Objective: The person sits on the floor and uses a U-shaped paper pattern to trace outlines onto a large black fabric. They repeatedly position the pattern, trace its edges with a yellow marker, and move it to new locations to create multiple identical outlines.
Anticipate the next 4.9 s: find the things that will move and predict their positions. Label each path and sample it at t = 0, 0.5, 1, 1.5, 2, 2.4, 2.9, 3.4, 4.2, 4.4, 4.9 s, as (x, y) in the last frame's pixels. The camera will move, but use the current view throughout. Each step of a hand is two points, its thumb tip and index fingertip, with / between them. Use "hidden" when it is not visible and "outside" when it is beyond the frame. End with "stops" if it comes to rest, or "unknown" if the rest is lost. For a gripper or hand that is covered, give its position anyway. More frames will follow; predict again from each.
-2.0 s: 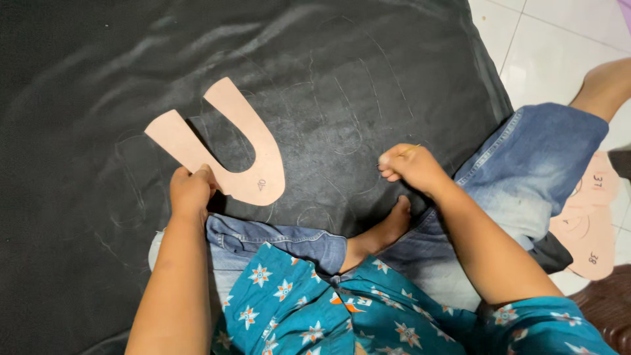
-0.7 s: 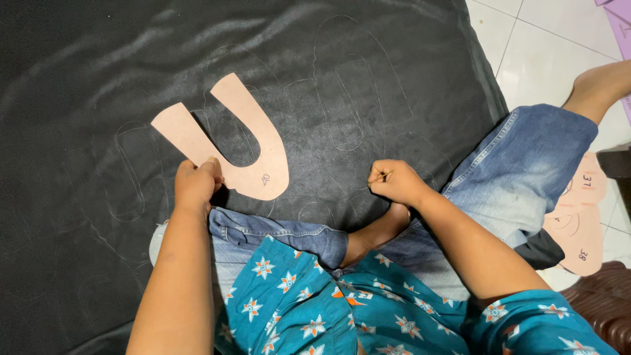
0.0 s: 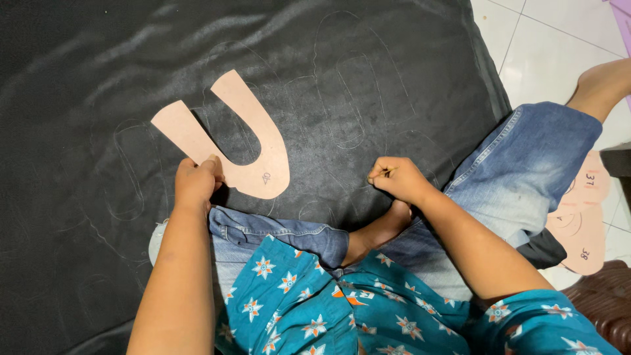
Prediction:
pink U-shaped paper pattern marked 40: (256, 173) (258, 173) (259, 170) (258, 163) (257, 162) (257, 162) (256, 161) (257, 167) (280, 146) stops
thin yellow marker: (382, 175) (385, 166) (373, 60) (350, 16) (356, 17) (354, 18) (352, 19) (370, 92) hidden hidden hidden
left hand: (213, 157)/(208, 165) (219, 159)/(212, 164) (215, 151)/(210, 173) (214, 149)/(207, 173) (215, 149)/(208, 173) (216, 149)/(209, 173) (215, 148)/(209, 172) (215, 150)/(211, 174) (255, 146)/(244, 133) (247, 147)/(232, 127) (253, 163)/(242, 129)
right hand: (373, 180)/(373, 180) (371, 173)/(372, 172) (361, 61)/(362, 59) (340, 18)/(342, 17) (344, 20)/(345, 20) (345, 21)/(346, 20) (342, 21)/(343, 19) (357, 93)/(345, 91) (395, 138)/(391, 129) (445, 136)/(441, 127) (573, 241)/(575, 265)

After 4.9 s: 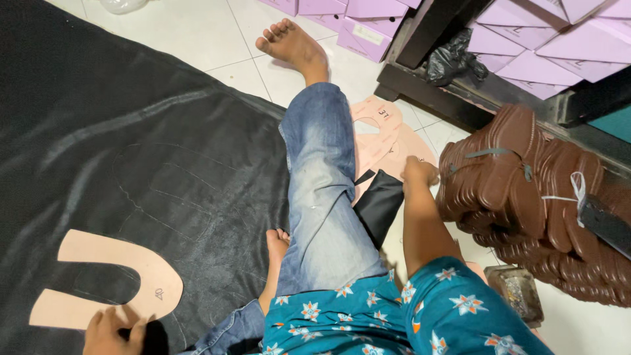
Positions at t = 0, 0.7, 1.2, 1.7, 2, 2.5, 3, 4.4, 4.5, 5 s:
pink U-shaped paper pattern marked 40: (152, 286) (149, 286) (149, 286) (149, 286) (149, 286) (149, 286) (146, 277) (516, 147) stops
pink U-shaped paper pattern marked 38: (411, 150) (450, 121) (333, 134) (257, 166) (281, 152) (210, 241) (138, 348) stops
pink U-shaped paper pattern marked 39: hidden (405, 160) (277, 186) (185, 262) (164, 271) (75, 334) (104, 318) (123, 315) (122, 316) (133, 310)
pink U-shaped paper pattern marked 36: (389, 154) (389, 154) (389, 154) (389, 154) (389, 154) (389, 154) (389, 154) (389, 155) (389, 154) (421, 140)
thin yellow marker: hidden hidden (382, 158) (301, 177) (322, 169) (240, 231) (174, 280) hidden hidden hidden
left hand: (147, 313)/(113, 296) (203, 286)/(180, 264) (246, 261)/(236, 230) (160, 297)/(156, 271) (130, 308)/(126, 285) outside outside/(70, 345) (215, 247)/(216, 247) (126, 305)/(125, 296) (89, 333)/(90, 320)
right hand: (412, 155)/(431, 166) (464, 127)/(462, 126) (355, 156)/(351, 146) (276, 180)/(274, 176) (299, 169)/(297, 162) (233, 247)/(233, 244) (175, 303)/(175, 258) (391, 161)/(402, 170) (383, 161)/(409, 163) (431, 143)/(432, 146)

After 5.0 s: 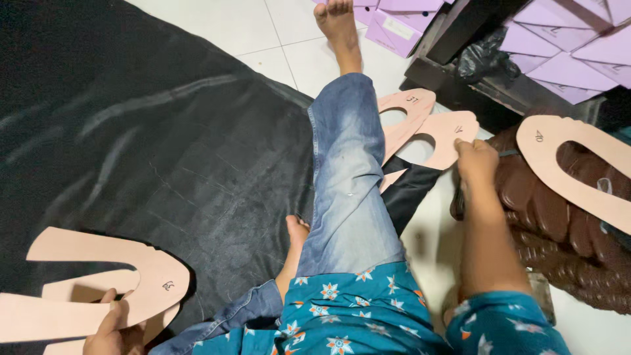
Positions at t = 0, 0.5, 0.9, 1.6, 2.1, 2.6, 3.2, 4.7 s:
pink U-shaped paper pattern marked 39: (154, 281) (167, 283) (191, 280) (237, 144) (165, 130) (132, 182) stops
thin yellow marker: hidden (531, 219) (428, 184) (269, 129) (203, 114) (180, 200) (207, 232) hidden
left hand: (114, 298)/(115, 286) (134, 296)/(131, 283) (154, 290)/(154, 279) (100, 336)/(95, 330) outside outside outside (50, 162)/(28, 156)
right hand: (456, 140)/(456, 143) (566, 196)/(550, 193) (352, 164)/(345, 160) (253, 141)/(256, 143) (188, 126)/(195, 127) (186, 223)/(168, 187) (222, 240)/(186, 210) (125, 98)/(121, 79)

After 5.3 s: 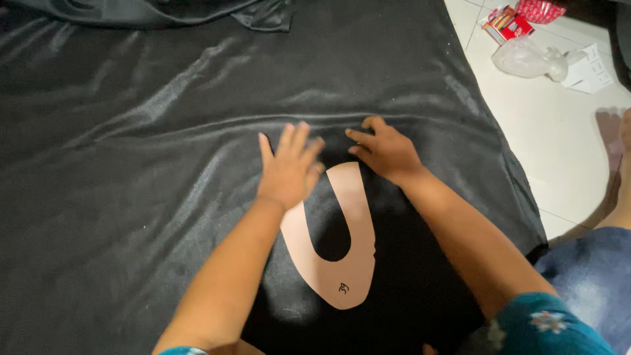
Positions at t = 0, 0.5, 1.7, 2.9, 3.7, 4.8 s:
pink U-shaped paper pattern marked 39: (337, 275) (338, 272) (341, 273) (329, 256) stops
thin yellow marker: hidden hidden hidden (373, 234) (386, 233) (377, 233)
left hand: (317, 168)/(315, 141) (302, 231)/(292, 217) (313, 289)/(300, 269) (301, 276)/(287, 245) stops
right hand: (354, 145)/(352, 124) (388, 216)/(387, 206) (357, 269)/(358, 257) (367, 244)/(366, 212) (369, 243)/(365, 218) (369, 242)/(363, 225)

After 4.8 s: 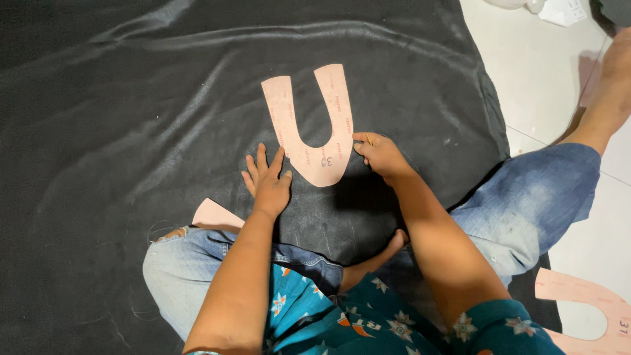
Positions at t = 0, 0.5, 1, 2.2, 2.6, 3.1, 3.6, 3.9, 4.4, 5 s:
thin yellow marker: (361, 142) (360, 142) (360, 142) (368, 143) (367, 145) (365, 158) (367, 169) stops
left hand: (290, 174)/(283, 149) (290, 175)/(283, 150) (291, 175)/(283, 151) (291, 176)/(285, 149) (292, 176)/(283, 147) (274, 203)/(262, 168) (254, 216)/(248, 185) (255, 216)/(249, 187) stops
right hand: (354, 146)/(350, 137) (354, 148)/(351, 136) (354, 148)/(352, 135) (353, 148)/(351, 134) (353, 150)/(356, 135) (353, 168)/(360, 146) (354, 173)/(361, 155) stops

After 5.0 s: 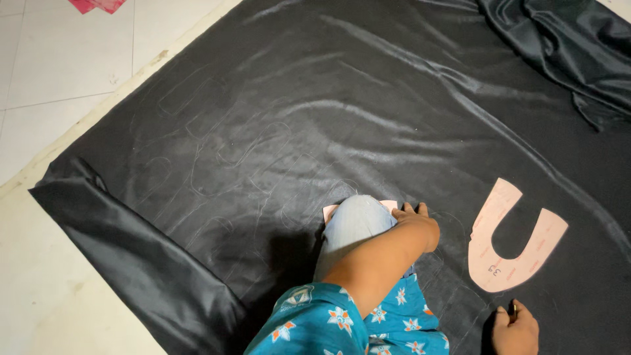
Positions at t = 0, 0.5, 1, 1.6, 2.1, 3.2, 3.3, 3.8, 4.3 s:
thin yellow marker: (514, 311) (513, 311) (513, 308) (510, 306) hidden (529, 291) stops
left hand: (414, 248)/(425, 228) (413, 250)/(423, 231) (442, 223)/(439, 214) outside outside (470, 265)/(483, 238) (469, 264)/(481, 235) (458, 263)/(476, 236) (458, 262)/(476, 236)
right hand: (499, 301)/(517, 295) (499, 300)/(516, 295) (498, 303)/(515, 296) (498, 306)/(514, 299) (495, 264)/(492, 262) (513, 278)/(537, 277) (508, 281)/(531, 275) stops

